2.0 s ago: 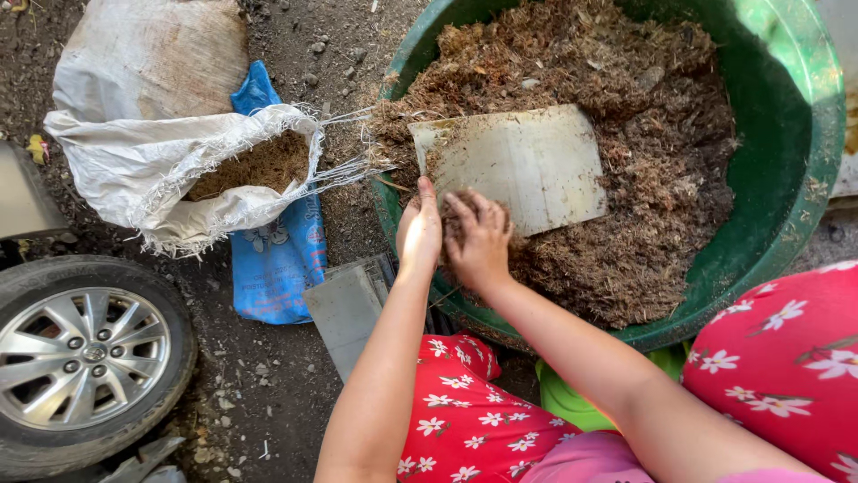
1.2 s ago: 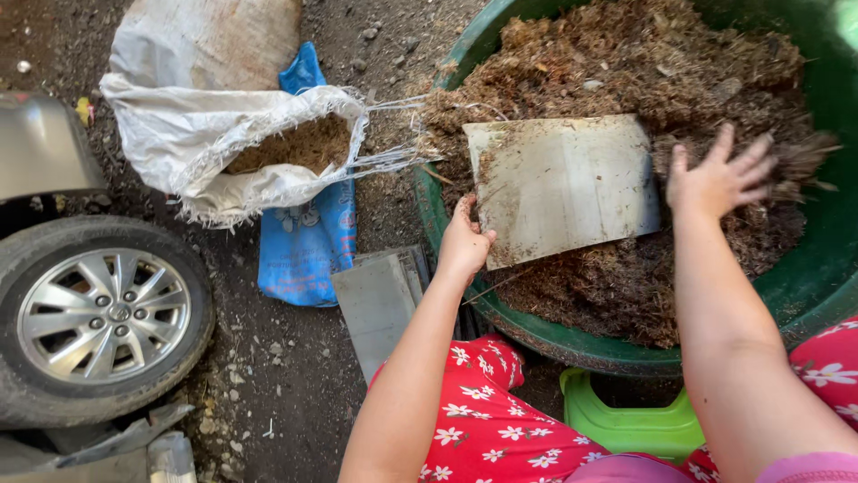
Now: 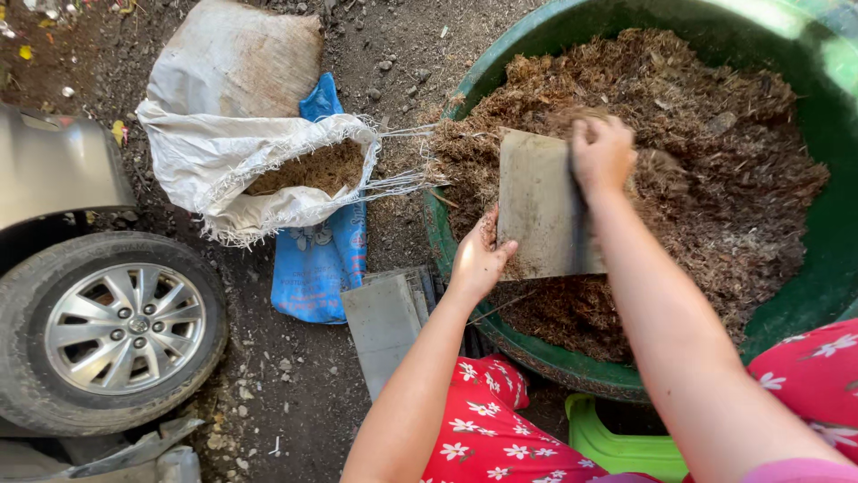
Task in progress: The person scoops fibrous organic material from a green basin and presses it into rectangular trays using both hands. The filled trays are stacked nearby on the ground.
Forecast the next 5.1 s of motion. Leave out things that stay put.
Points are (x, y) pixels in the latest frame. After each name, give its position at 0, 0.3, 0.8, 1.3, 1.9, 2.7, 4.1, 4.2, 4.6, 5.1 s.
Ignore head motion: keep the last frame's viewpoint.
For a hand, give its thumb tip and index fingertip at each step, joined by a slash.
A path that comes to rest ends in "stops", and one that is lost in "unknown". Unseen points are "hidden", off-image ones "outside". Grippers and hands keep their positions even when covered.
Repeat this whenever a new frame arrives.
rectangular metal sheet tray: (560, 205) (568, 213) (549, 223) (516, 239) (500, 247) (563, 211) (577, 181) (577, 177) (583, 186) (585, 180)
clump of brown fiber: (587, 134) (510, 127) (663, 187) (671, 217) (594, 185) (508, 212) (598, 196) (592, 190) (552, 208) (546, 196)
left hand: (515, 244)/(499, 204) (512, 246)/(498, 208) (485, 256)/(470, 218) (433, 276)/(420, 246) (434, 282)/(429, 258) (485, 201)/(485, 205) (551, 160)/(510, 163) (550, 160)/(505, 158) (519, 153)/(512, 143) (504, 137)/(527, 120)
right hand: (575, 121)/(579, 120) (512, 131)/(511, 128) (637, 189)/(647, 162) (639, 212)/(666, 202) (564, 186)/(569, 168) (483, 235)/(489, 199) (595, 167)/(614, 143) (576, 175)/(591, 147) (544, 212)/(541, 186) (541, 199)/(542, 167)

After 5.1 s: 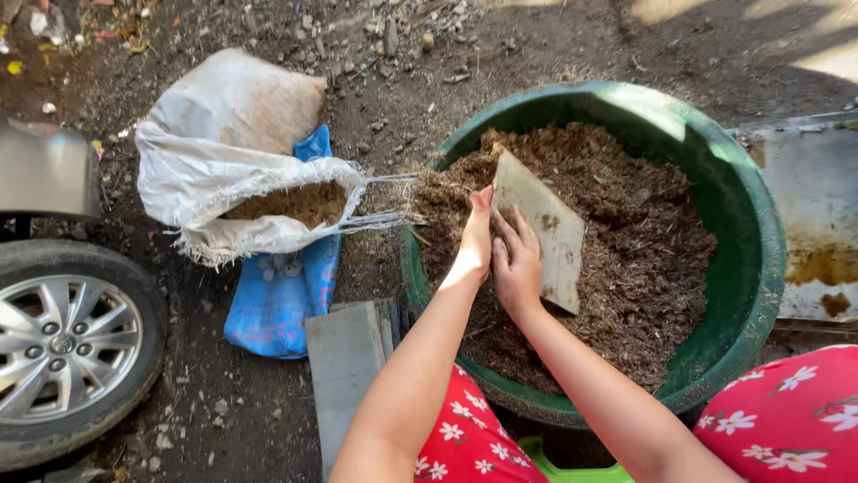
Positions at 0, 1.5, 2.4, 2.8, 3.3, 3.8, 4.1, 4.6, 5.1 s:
rectangular metal sheet tray: (539, 231) (498, 264) (461, 240) (468, 236) (471, 251) (463, 269) (478, 257) (490, 237) (517, 211)
clump of brown fiber: (507, 241) (502, 232) (548, 329) (562, 331) (461, 259) (549, 276) (493, 263) (525, 263) (562, 278)
left hand: (476, 186)/(494, 180) (438, 256)/(436, 245) (410, 232)/(407, 224) (421, 231)/(408, 217) (424, 241)/(412, 231) (416, 253)/(401, 248) (444, 234)/(423, 231) (477, 217)/(448, 202) (530, 193)/(496, 175)
right hand: (503, 243)/(505, 218) (488, 225)/(494, 203) (538, 321)/(574, 294) (556, 357)/(562, 314) (451, 259)/(474, 217) (524, 270)/(560, 257) (477, 269)/(503, 244) (513, 260)/(534, 240) (549, 255)/(560, 240)

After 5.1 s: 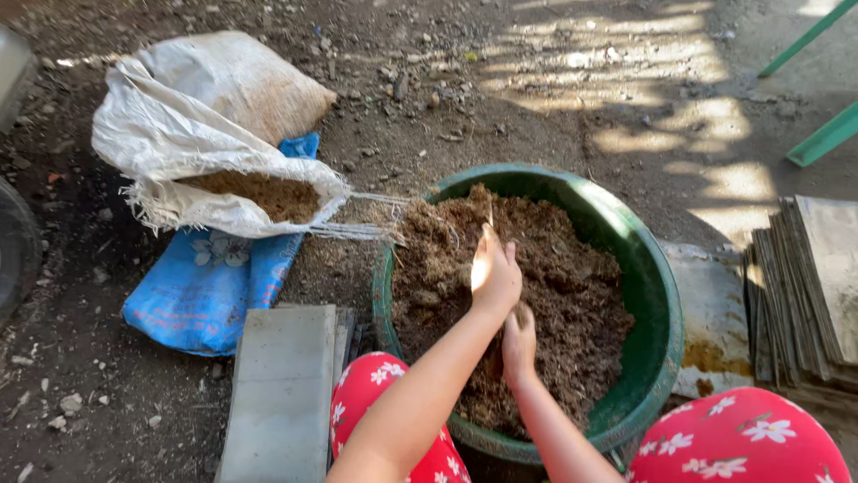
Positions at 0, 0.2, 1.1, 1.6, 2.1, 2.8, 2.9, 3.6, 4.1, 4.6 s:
rectangular metal sheet tray: (493, 255) (496, 247) (506, 304) (500, 300) (492, 304) (483, 318) (471, 303) (438, 294) stops
clump of brown fiber: (512, 326) (516, 257) (566, 296) hidden hidden hidden hidden hidden hidden (514, 368)
left hand: (509, 242)/(483, 220) (514, 253)/(491, 237) (465, 304)/(475, 278) (459, 289)/(468, 266) (428, 243)/(419, 254) (445, 277)/(449, 278) (434, 282)/(438, 280) (419, 280)/(404, 270) (423, 266)/(401, 253) (411, 251)/(389, 238)
right hand: (508, 302)/(515, 294) (507, 254)/(512, 245) (574, 267)/(566, 267) (539, 246)/(533, 252) (567, 298)/(568, 304) (551, 323)/(552, 317) (540, 325)/(555, 314) (483, 428)/(487, 370) (480, 425)/(489, 369) (509, 395)/(503, 362)

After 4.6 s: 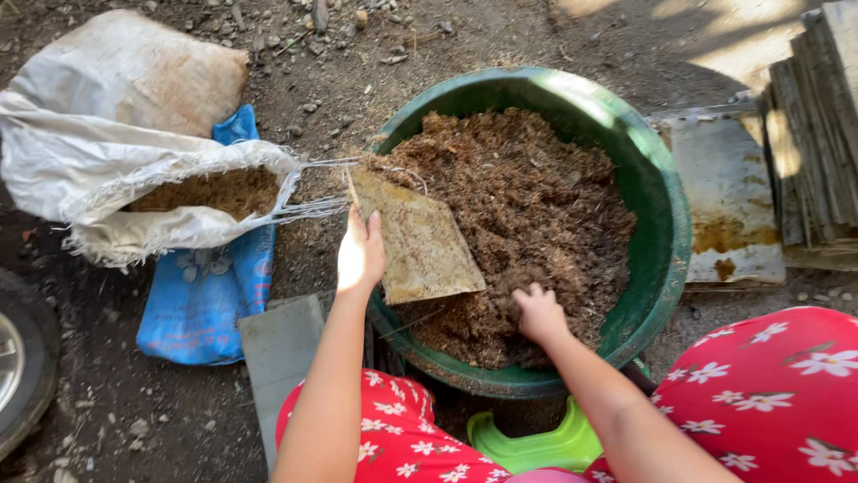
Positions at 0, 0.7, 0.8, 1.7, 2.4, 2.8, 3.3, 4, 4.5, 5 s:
rectangular metal sheet tray: (420, 241) (436, 256) (436, 265) (448, 284) (442, 267) (440, 259) (450, 247) (444, 247) (447, 240) (445, 231)
clump of brown fiber: (523, 293) (446, 249) (492, 254) (511, 270) (494, 247) (498, 246) (438, 177) (485, 174) (474, 196) (462, 221)
left hand: (377, 213)/(352, 204) (387, 242)/(375, 236) (389, 248)/(375, 242) (403, 310)/(391, 298) (406, 261)/(393, 249) (384, 246)/(386, 234) (403, 226)/(396, 219) (394, 224)/(387, 215) (402, 210)/(399, 202) (410, 207)/(413, 200)
right hand: (523, 319)/(511, 289) (442, 254)/(442, 230) (475, 248)/(480, 232) (500, 272)/(509, 261) (483, 244)/(487, 227) (489, 240)/(503, 229) (426, 187)/(433, 182) (484, 164)/(497, 146) (534, 292)/(545, 256) (453, 215)/(462, 200)

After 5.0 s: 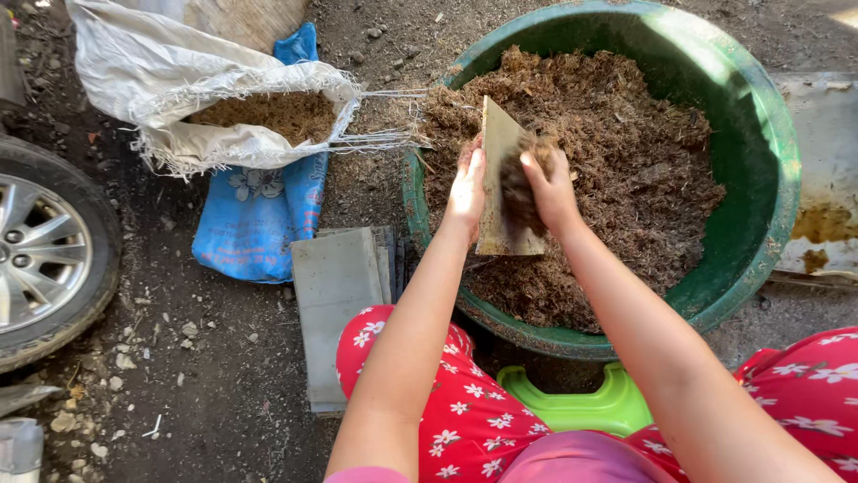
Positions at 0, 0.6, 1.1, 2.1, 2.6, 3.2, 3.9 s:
rectangular metal sheet tray: (507, 181) (502, 182) (514, 182) (502, 234) (514, 173) (518, 139) (492, 192)
clump of brown fiber: (527, 172) (514, 226) (494, 238) (580, 203) (643, 142) (622, 163) (569, 264)
left hand: (475, 150)/(476, 144) (454, 153)/(449, 147) (472, 155)/(465, 150) (447, 233)/(442, 234) (430, 189)/(432, 184) (409, 155)/(408, 144) (436, 157)/(425, 155)
right hand: (520, 164)/(530, 150) (495, 237)/(502, 214) (479, 265)/(481, 245) (575, 190)/(594, 178) (624, 139)/(648, 122) (604, 149)/(637, 118) (559, 269)/(569, 253)

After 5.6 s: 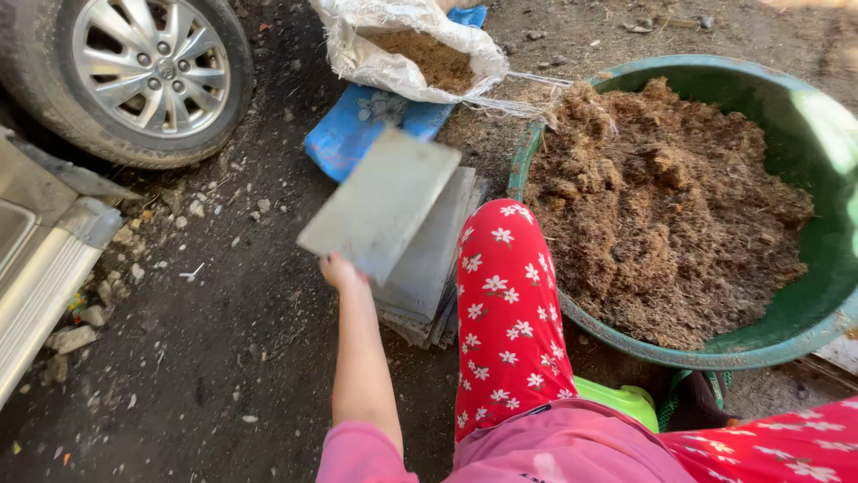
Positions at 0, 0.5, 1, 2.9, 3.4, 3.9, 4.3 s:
rectangular metal sheet tray: (381, 204) (402, 219) hidden hidden hidden hidden hidden

